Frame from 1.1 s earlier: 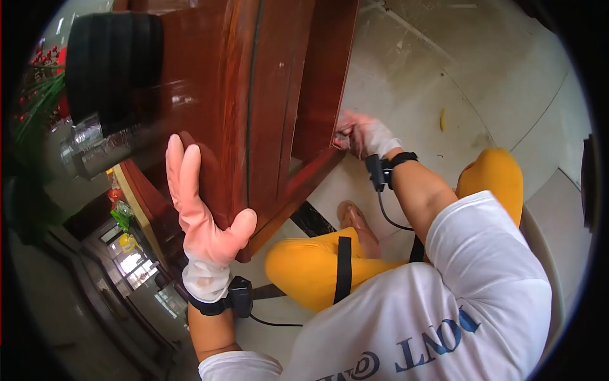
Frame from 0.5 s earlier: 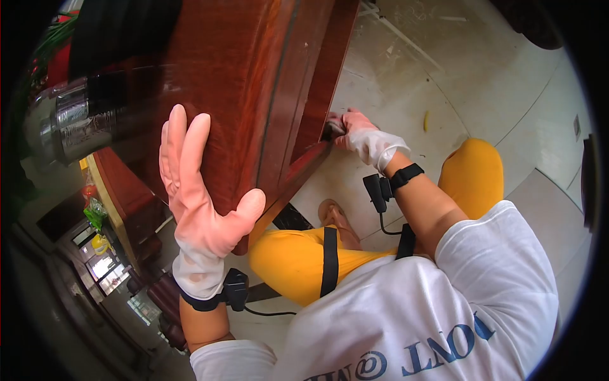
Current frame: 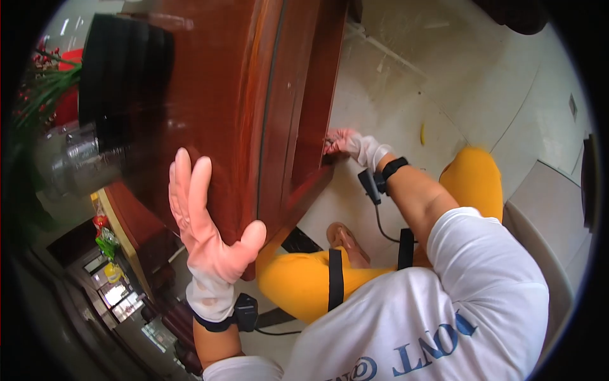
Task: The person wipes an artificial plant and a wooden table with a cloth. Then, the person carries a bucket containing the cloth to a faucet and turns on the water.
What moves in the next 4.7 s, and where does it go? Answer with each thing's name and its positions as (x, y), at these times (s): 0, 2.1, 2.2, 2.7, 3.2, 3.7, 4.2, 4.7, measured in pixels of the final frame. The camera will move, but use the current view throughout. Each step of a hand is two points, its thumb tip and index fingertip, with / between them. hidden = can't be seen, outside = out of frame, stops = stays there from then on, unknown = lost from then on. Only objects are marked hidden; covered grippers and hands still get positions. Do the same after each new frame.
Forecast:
grey and pink striped cloth: (332, 148) (333, 165) (336, 170) (317, 168) (330, 183) (294, 192) outside hidden
left hand: (260, 223)/(204, 158) (255, 220)/(203, 154) (255, 220)/(203, 155) (255, 219)/(206, 155) (257, 219)/(207, 155) (246, 208)/(202, 157) (244, 214)/(201, 159) unknown
right hand: (329, 140)/(322, 136) (327, 153)/(315, 146) (325, 161)/(314, 156) (302, 166)/(292, 163) (307, 159)/(307, 163) (285, 230)/(269, 193) outside unknown

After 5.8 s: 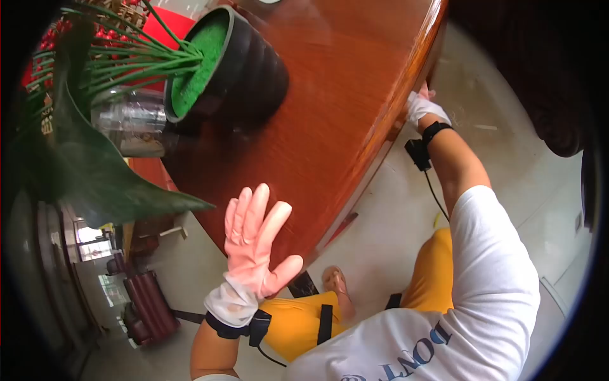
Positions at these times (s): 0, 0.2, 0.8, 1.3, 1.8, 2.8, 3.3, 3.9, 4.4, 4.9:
grey and pink striped cloth: hidden hidden (353, 231) (309, 295) (234, 324) (285, 243) (310, 227) (257, 172) (253, 167) (320, 207)
left hand: (301, 256)/(283, 200) (301, 254)/(283, 200) (239, 230)/(214, 225) (218, 273)/(218, 256) (259, 326)/(207, 316) (290, 248)/(284, 238) (322, 234)/(310, 224) (259, 173)/(261, 174) (250, 160)/(253, 160) (317, 208)/(320, 209)
right hand: (407, 108)/(414, 104) (394, 159)/(395, 150) (347, 220)/(352, 208) (311, 294)/(304, 267) (228, 275)/(234, 240) (231, 242)/(212, 216) (234, 239)/(216, 211) (237, 244)/(231, 198) (241, 246)/(229, 198) (233, 243)/(230, 195)

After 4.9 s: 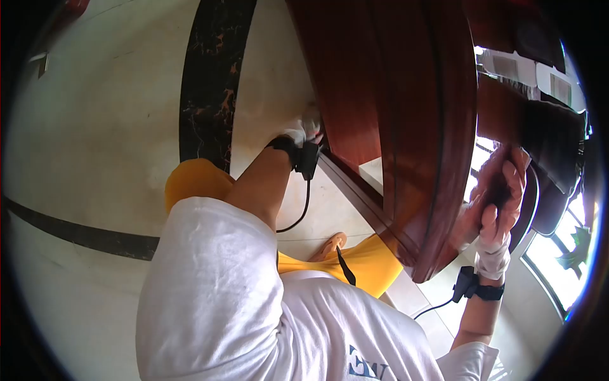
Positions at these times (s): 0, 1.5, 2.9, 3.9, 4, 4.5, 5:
grey and pink striped cloth: (312, 122) (337, 149) (533, 241) (526, 157) (530, 150) (465, 150) (466, 159)
left hand: (307, 120)/(310, 124) (328, 151)/(337, 157) (515, 239)/(541, 234) (493, 215)/(514, 202) (492, 213)/(514, 198) (487, 208)/(510, 184) (490, 207)/(510, 181)
right hand: (491, 211)/(508, 157) (497, 191)/(519, 163) (507, 268)/(523, 252) (522, 151)/(529, 156) (527, 147)/(531, 153) (465, 147)/(459, 140) (419, 185)/(417, 194)

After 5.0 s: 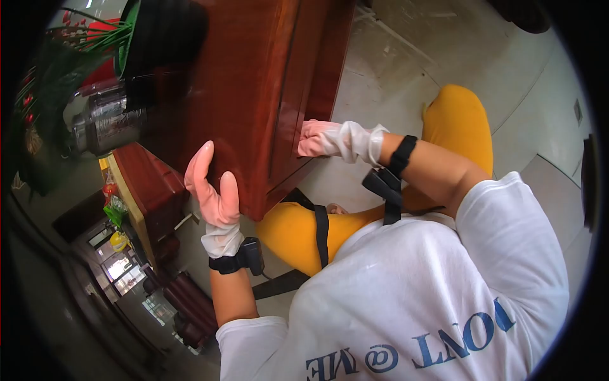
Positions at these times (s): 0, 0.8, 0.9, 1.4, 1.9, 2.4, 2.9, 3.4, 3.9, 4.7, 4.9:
grey and pink striped cloth: (335, 43) (326, 72) (329, 76) (319, 89) (297, 125) (377, 10) outside hidden outside (366, 38) (367, 42)
left hand: (226, 171)/(208, 144) (271, 188)/(222, 148) (273, 189)/(225, 148) (252, 203)/(212, 163) (229, 212)/(198, 173) (225, 214)/(193, 179) (239, 192)/(191, 170) (278, 104)/(229, 39) (293, 73)/outside (282, 74)/outside (280, 78)/(250, 5)
right hand: (297, 148)/(307, 152) (320, 31)/(307, 48) (317, 31)/(310, 43) (306, 48)/(309, 55) (285, 89)/(289, 94) outside (277, 10)/outside unknown

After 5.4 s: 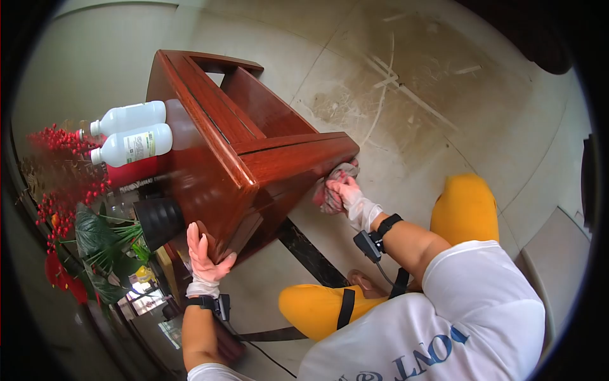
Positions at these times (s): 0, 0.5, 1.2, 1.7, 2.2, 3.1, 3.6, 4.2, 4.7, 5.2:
grey and pink striped cloth: (333, 185) (321, 135) (338, 175) (463, 229) hidden hidden (131, 0) (131, 55) hidden hidden
small yellow plant piece: hidden hidden (449, 194) (449, 194) (449, 194) (449, 194) (449, 194) (449, 194) (486, 227) (51, 322)
left hand: (229, 251)/(204, 232) (237, 237)/(194, 200) (234, 235)/(193, 203) (232, 241)/(196, 198) (220, 301)/(223, 304) (169, 252)/(177, 283) (354, 345)/(399, 355) (460, 223)/(485, 229) (476, 243)/(488, 239) unknown
right hand: (330, 176)/(336, 183) (326, 142)/(320, 141) (342, 154)/(337, 166) (499, 202)/(470, 169) unknown

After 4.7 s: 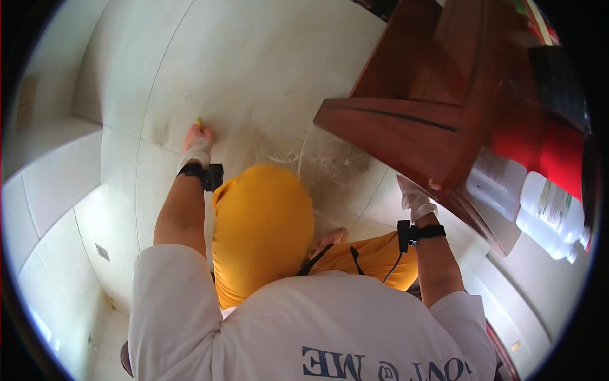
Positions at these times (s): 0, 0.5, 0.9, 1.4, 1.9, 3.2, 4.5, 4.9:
grey and pink striped cloth: hidden hidden hidden hidden hidden (449, 210) (434, 202) (477, 206)
small yellow plant piece: (200, 124) (436, 91) (515, 182) stops
left hand: (207, 125)/(200, 128) (479, 148)/(479, 147) (497, 196)/(519, 173) (496, 175)/(510, 161) (498, 174)/(510, 160) (497, 188)/(511, 172) (474, 254)/(493, 251) (469, 246)/(487, 240)
right hand: (402, 170)/(401, 164) (412, 171)/(410, 163) (399, 165)/(398, 155) (429, 186)/(440, 176) (438, 180)/(446, 172) (456, 215)/(458, 200) (431, 198)/(439, 200) (473, 213)/(472, 203)

